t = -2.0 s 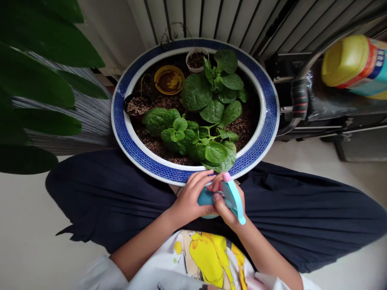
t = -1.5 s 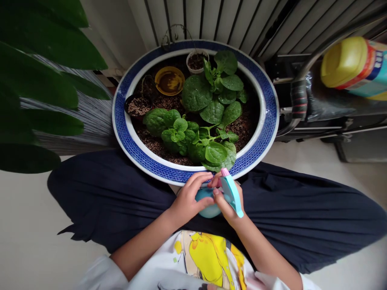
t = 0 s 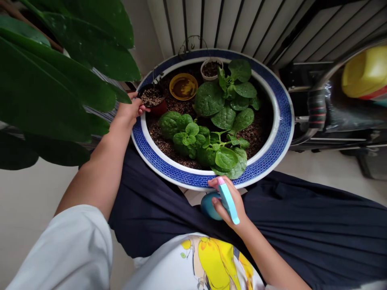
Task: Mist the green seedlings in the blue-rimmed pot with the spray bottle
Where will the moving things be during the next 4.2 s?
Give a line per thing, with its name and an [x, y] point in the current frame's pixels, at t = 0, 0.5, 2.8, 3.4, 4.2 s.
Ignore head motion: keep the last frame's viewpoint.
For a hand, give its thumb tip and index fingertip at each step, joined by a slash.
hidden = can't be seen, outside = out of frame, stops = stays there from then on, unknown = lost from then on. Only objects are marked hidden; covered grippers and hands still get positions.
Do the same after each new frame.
blue spray bottle with pink nozzle: [218, 203] [216, 201] [190, 198] [191, 197] [194, 197]
small dark red seedling pot: [156, 104] [159, 95] hidden hidden hidden
right hand: [213, 198]/[210, 186] [212, 197]/[208, 184] [180, 181]/[179, 162] [181, 181]/[179, 163] [180, 185]/[177, 173]

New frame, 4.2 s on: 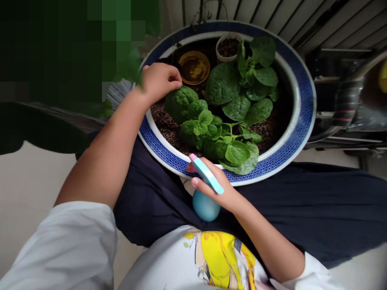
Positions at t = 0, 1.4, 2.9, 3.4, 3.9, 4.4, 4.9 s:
blue spray bottle with pink nozzle: [206, 193] [199, 187] [201, 169] [198, 168] [199, 175] [208, 177] [286, 157]
left hand: [182, 83]/[181, 84] [170, 72]/[167, 78] [156, 81]/[152, 87] [154, 88]/[152, 90] [156, 82]/[155, 85] [174, 82]/[175, 87] [259, 177]/[255, 137]
right hand: [191, 180]/[187, 166] [185, 179]/[183, 179] [187, 147]/[188, 153] [186, 144]/[188, 148] [186, 144]/[181, 142] [198, 161]/[191, 152] [304, 126]/[312, 112]

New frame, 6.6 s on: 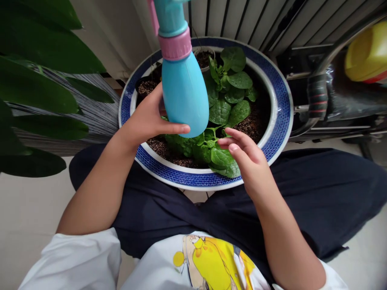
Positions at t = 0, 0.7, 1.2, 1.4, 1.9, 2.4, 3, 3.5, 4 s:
blue spray bottle with pink nozzle: [181, 72] [188, 51] hidden hidden [248, 78] [224, 183] [229, 203] [219, 213] [223, 215]
left hand: [190, 130]/[184, 84] [194, 79]/[195, 29] unknown
right hand: [229, 143]/[226, 130] [223, 146]/[222, 131] [217, 150]/[214, 133] [218, 150]/[214, 134] [277, 154]/[290, 100] [209, 179]/[212, 156] [215, 211]/[221, 165] [219, 204]/[213, 189] [214, 198]/[211, 198]

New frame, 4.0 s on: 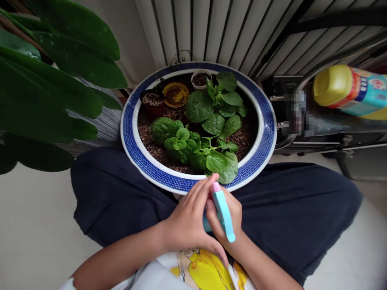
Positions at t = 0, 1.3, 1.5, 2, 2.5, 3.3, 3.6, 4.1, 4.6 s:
blue spray bottle with pink nozzle: [217, 215] [212, 203] [212, 206] [221, 208] [220, 208] [210, 204] stops
left hand: [230, 256]/[215, 176] [217, 222]/[207, 173] [214, 219]/[215, 179] [221, 237]/[219, 195] [223, 239]/[217, 192] [221, 241]/[209, 175] [220, 231]/[208, 184] [217, 233]/[208, 180] [222, 238]/[210, 176]
right hand: [209, 199]/[206, 200] [205, 190]/[205, 172] [201, 190]/[204, 179] [216, 195]/[215, 178] [210, 203]/[210, 189] [200, 196]/[201, 188] [200, 197]/[202, 190] [199, 200]/[201, 186] [200, 200]/[202, 184]

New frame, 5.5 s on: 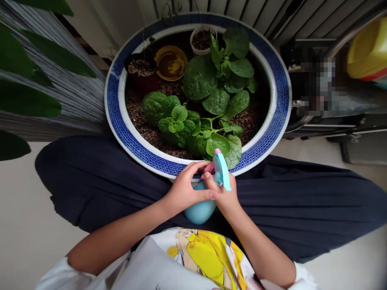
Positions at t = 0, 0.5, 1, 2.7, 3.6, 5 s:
blue spray bottle with pink nozzle: [207, 193] [210, 193] [228, 200] [211, 206] [214, 206] [206, 208]
left hand: [223, 198]/[211, 164] [228, 202]/[214, 164] [217, 228]/[223, 177] [212, 217]/[211, 194] [212, 224]/[211, 176] [218, 208]/[212, 186]

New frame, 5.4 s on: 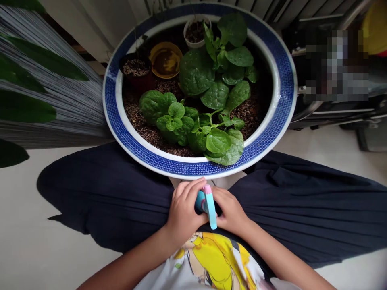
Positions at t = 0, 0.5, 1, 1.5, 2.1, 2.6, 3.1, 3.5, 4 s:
blue spray bottle with pink nozzle: [206, 205] [203, 202] [206, 203] [206, 204] [209, 205] [214, 203] [210, 204] [210, 208] [207, 207]
left hand: [210, 206]/[206, 183] [207, 200]/[203, 189] [204, 206]/[205, 189] [206, 207]/[207, 188] [209, 209]/[216, 184] [214, 223]/[218, 182] [214, 213]/[211, 185] [211, 221]/[212, 180] [211, 220]/[213, 178]
right hand: [205, 211]/[200, 191] [205, 208]/[200, 190] [204, 208]/[200, 193] [203, 209]/[202, 198] [205, 208]/[211, 190] [208, 205]/[213, 180] [205, 210]/[205, 189] stops

